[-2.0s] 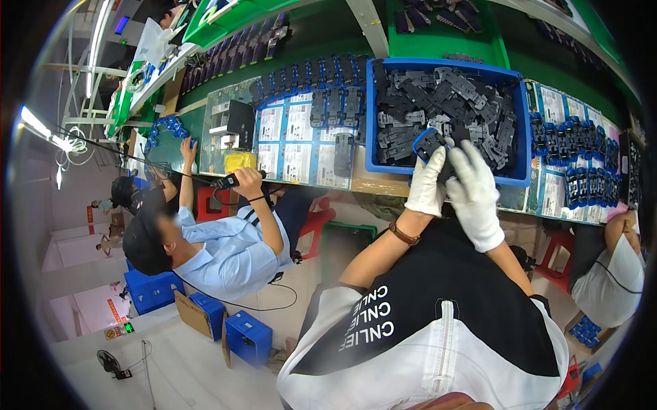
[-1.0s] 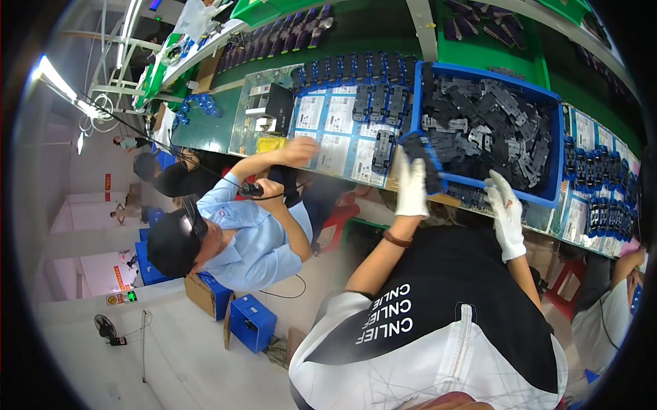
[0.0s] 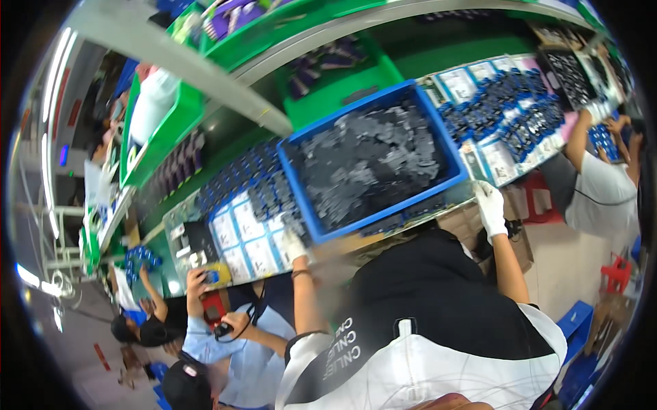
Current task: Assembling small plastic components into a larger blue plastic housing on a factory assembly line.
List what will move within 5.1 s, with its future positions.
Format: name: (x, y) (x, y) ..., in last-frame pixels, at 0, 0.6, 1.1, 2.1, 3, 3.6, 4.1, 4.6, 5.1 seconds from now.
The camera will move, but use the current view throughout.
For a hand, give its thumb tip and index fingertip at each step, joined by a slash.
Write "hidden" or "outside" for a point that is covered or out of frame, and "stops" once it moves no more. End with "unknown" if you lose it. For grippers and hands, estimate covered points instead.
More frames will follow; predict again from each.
blue toy car body: hidden (520, 155) (439, 173) (373, 215) (401, 218) (417, 221) (412, 208) (405, 205) (398, 198)
dark gray chassis plate: hidden hidden hidden hidden hidden hidden hidden (427, 187) (402, 198)
left hand: (292, 230)/(287, 229) (285, 222)/(279, 220) (406, 186)/(409, 172) (338, 210)/(364, 198) (360, 201)/(395, 187) (374, 189)/(416, 187) (363, 188)/(405, 181) (362, 192)/(401, 165) (387, 197)/(399, 177)
right hand: (477, 186)/(476, 184) (528, 168)/(527, 172) (464, 180)/(467, 187) (442, 153)/(447, 133) (465, 183)/(451, 174) (442, 219)/(447, 219) (445, 206)/(443, 180) (439, 203)/(439, 176) (415, 222)/(412, 195)

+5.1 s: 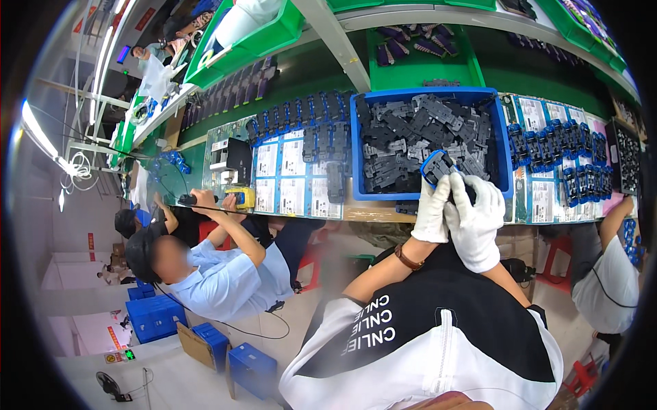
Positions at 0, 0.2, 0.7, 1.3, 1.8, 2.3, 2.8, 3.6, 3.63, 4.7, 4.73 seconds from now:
blue toy car body: (442, 176) (431, 174) (430, 181) (406, 174) (312, 198) (319, 188) (316, 196) (316, 196) (316, 196) hidden hidden
blue toy car body: hidden hidden hidden hidden hidden (532, 157) (491, 155) (421, 189) (422, 188) (437, 193) (438, 194)
dark gray chassis plate: (447, 176) (435, 174) (430, 183) (405, 176) (312, 198) (319, 188) (316, 196) (316, 196) (316, 196) hidden hidden
left hand: (431, 174)/(447, 162) (436, 171)/(433, 157) (424, 169)/(419, 156) (405, 174)/(396, 164) (309, 194)/(305, 192) (315, 188)/(309, 190) (422, 171)/(432, 159) (394, 174)/(413, 166) (398, 173)/(417, 165) (414, 171)/(442, 164) (413, 170)/(443, 164)
right hand: (450, 206)/(456, 177) (451, 203)/(457, 176) (449, 204)/(451, 180) (429, 193)/(428, 175) (520, 186)/(515, 185) (538, 170)/(534, 180) (513, 173)/(515, 180) (482, 127)/(481, 124) (482, 127)/(480, 124) (458, 181)/(447, 149) (457, 182)/(446, 149)

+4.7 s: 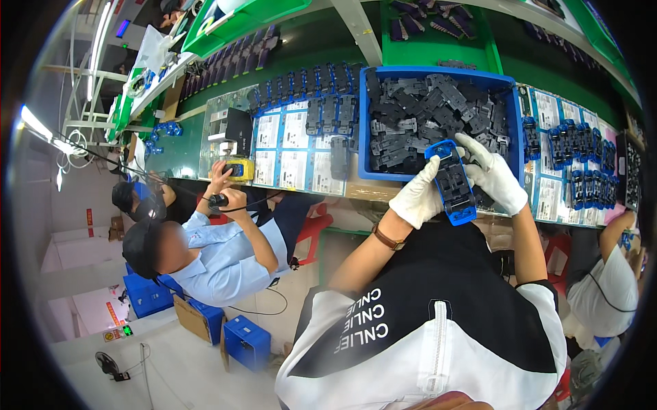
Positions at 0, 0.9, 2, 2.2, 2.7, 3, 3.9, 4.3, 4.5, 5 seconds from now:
blue toy car body: (452, 182) (449, 178) (430, 156) (437, 165) (432, 166) (430, 168) (321, 159) stops
blue toy car body: hidden hidden hidden hidden hidden hidden (557, 151) (554, 148) (551, 141) (427, 158)
dark gray chassis plate: (465, 158) (467, 159) (434, 156) (437, 167) (432, 168) (429, 169) (321, 159) stops
left hand: (429, 155)/(458, 151) (429, 154)/(449, 150) (436, 155)/(435, 140) (433, 155)/(429, 138) (428, 157)/(424, 145) (423, 160)/(416, 149) (316, 159)/(312, 157) (331, 149)/(324, 147) (398, 143)/(397, 134) (406, 146)/(421, 139)
right hand: (470, 171)/(462, 135) (463, 165)/(471, 142) (451, 179)/(458, 156) (454, 183)/(463, 160) (450, 187)/(456, 165) (444, 188)/(449, 169) (551, 181)/(546, 183) (559, 166)/(558, 175) (558, 163)/(556, 173) (478, 138)/(484, 144)

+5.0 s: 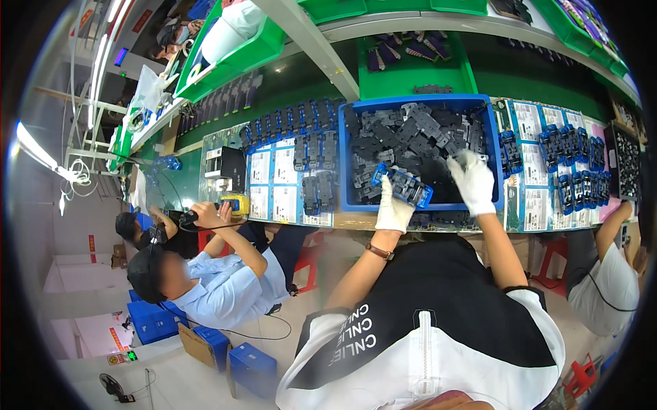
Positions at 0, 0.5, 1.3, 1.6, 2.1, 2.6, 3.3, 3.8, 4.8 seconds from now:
blue toy car body: (402, 187) (401, 195) (405, 202) (412, 203) (410, 206) (404, 194) (408, 192) (401, 196) (396, 198)
dark gray chassis plate: hidden hidden (453, 156) (440, 177) (431, 189) (413, 194) (411, 193) (405, 197) (398, 199)
left hand: (382, 177)/(398, 168) (377, 181)/(400, 173) (382, 184)/(404, 175) (385, 186)/(408, 173) (379, 186)/(408, 174) (374, 187)/(405, 171) (398, 184)/(397, 169) (390, 185)/(392, 176) (381, 189)/(379, 179)
right hand: (453, 162)/(461, 166) (491, 144)/(488, 145) (471, 164)/(469, 159) (462, 188)/(460, 183) (432, 194)/(426, 180) (420, 214)/(417, 194) (428, 208)/(428, 189) (417, 214)/(423, 190) (414, 213)/(415, 192)

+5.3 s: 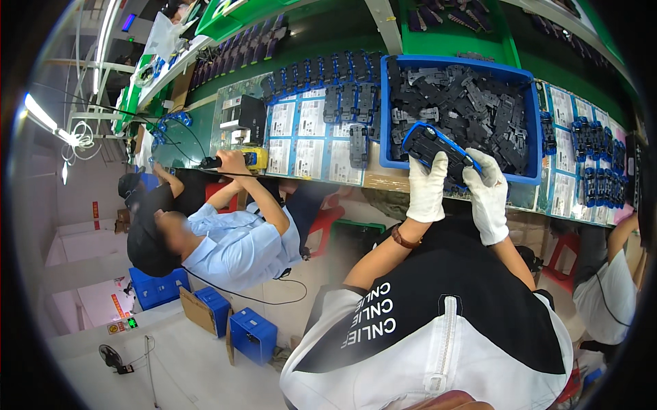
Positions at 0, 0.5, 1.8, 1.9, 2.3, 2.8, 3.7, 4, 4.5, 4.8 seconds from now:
blue toy car body: (441, 154) (422, 152) (335, 148) stops
blue toy car body: hidden hidden (585, 188) (585, 185) (497, 146) (447, 148) (460, 156) stops
dark gray chassis plate: (439, 158) (420, 156) (335, 148) stops
left hand: (442, 154)/(432, 138) (409, 146)/(396, 136) (346, 129)/(339, 127) (372, 125)/(366, 121) (483, 145)/(487, 135) (421, 138)/(444, 133) (431, 137)/(459, 129) (428, 138)/(456, 131) (433, 138)/(462, 133) (422, 139)/(456, 128)
right hand: (466, 170)/(469, 151) (444, 170)/(449, 151) (585, 204)/(583, 207) (586, 203)/(585, 208) (516, 164)/(514, 174) (506, 110)/(508, 91) (505, 153)/(515, 138) (490, 161)/(486, 139) (484, 155)/(482, 136) (496, 162)/(505, 138)

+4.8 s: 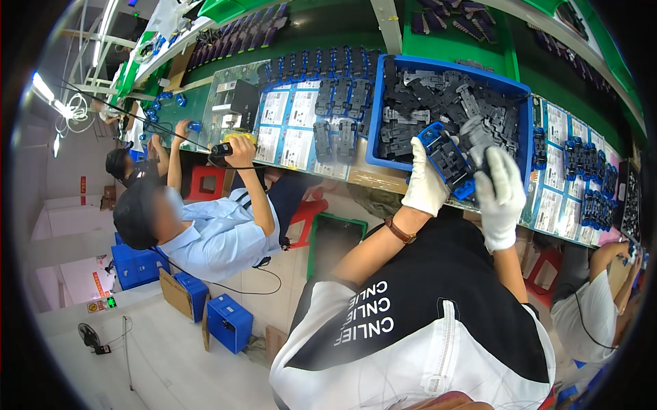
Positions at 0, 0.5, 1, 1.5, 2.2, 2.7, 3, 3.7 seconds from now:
blue toy car body: (448, 161) (444, 151) (439, 153) (431, 155) (416, 143) (374, 131) (381, 141) (357, 143)
dark gray chassis plate: (478, 146) (450, 152) (439, 154) (429, 157) (415, 146) (373, 135) (380, 144) (356, 146)
left hand: (410, 139)/(446, 133) (429, 147)/(453, 140) (437, 143)/(437, 134) (432, 146)/(429, 135) (418, 143)/(410, 129) (366, 126)/(368, 116) (376, 133)/(370, 124) (344, 135)/(337, 130)
right hand: (483, 171)/(495, 148) (452, 177)/(461, 154) (463, 172)/(467, 154) (448, 174)/(450, 155) (438, 160)/(437, 145) (396, 151)/(400, 129) (397, 154)/(400, 133) (412, 158)/(420, 130)

